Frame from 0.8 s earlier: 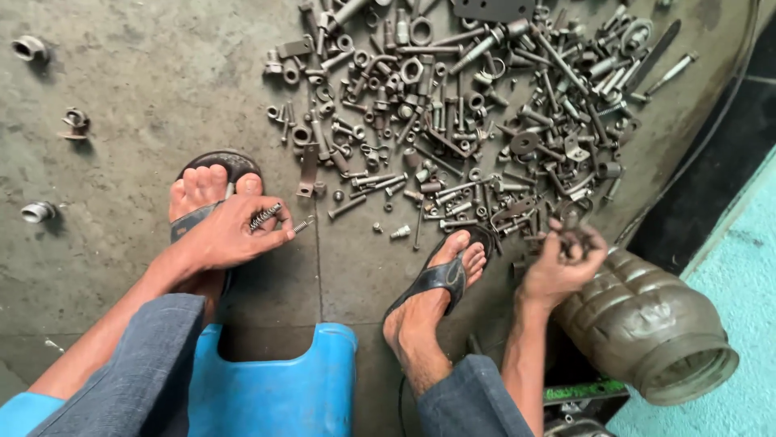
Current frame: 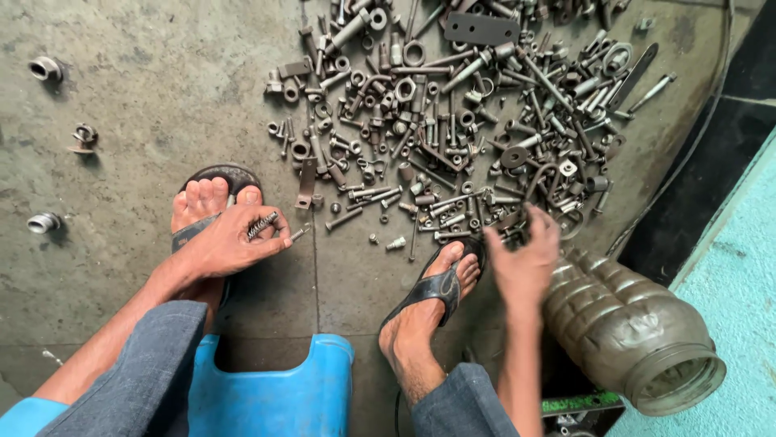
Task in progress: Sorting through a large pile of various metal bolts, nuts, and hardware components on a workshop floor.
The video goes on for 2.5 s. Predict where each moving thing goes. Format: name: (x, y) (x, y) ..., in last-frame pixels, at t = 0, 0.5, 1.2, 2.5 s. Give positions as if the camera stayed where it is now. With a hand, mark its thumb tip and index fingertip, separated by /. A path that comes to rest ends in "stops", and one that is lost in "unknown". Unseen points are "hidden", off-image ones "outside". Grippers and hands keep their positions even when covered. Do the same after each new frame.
right hand: (495, 229)/(530, 206) (538, 210)/(552, 196) (467, 200)/(477, 197) (494, 180)/(519, 157)

